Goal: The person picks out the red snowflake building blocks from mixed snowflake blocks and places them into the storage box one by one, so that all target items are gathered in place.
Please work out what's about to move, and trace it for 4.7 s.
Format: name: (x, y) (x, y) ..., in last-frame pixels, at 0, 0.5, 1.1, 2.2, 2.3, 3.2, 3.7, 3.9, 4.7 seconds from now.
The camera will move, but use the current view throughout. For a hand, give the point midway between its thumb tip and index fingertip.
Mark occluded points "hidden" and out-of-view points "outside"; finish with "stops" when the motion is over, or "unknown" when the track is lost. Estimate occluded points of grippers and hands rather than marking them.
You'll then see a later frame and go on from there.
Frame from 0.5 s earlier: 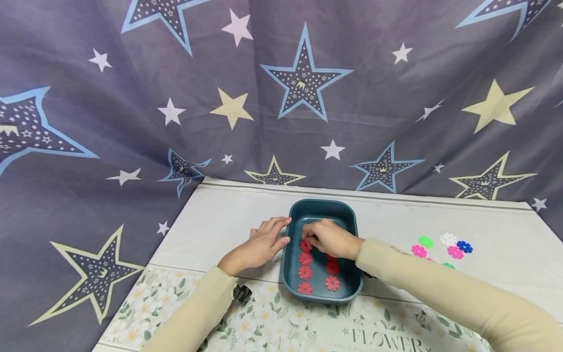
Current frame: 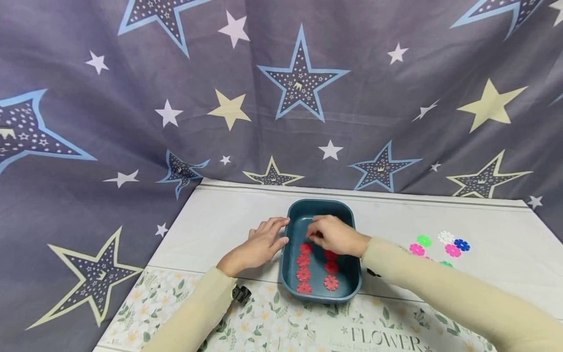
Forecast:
red snowflake block: hidden (421, 286) (422, 286) (376, 256) (372, 256) (314, 240) (308, 238) stops
right hand: (302, 237) (377, 247) (410, 288) (370, 257) (366, 256) (308, 235) (301, 233) (302, 234) (311, 282)

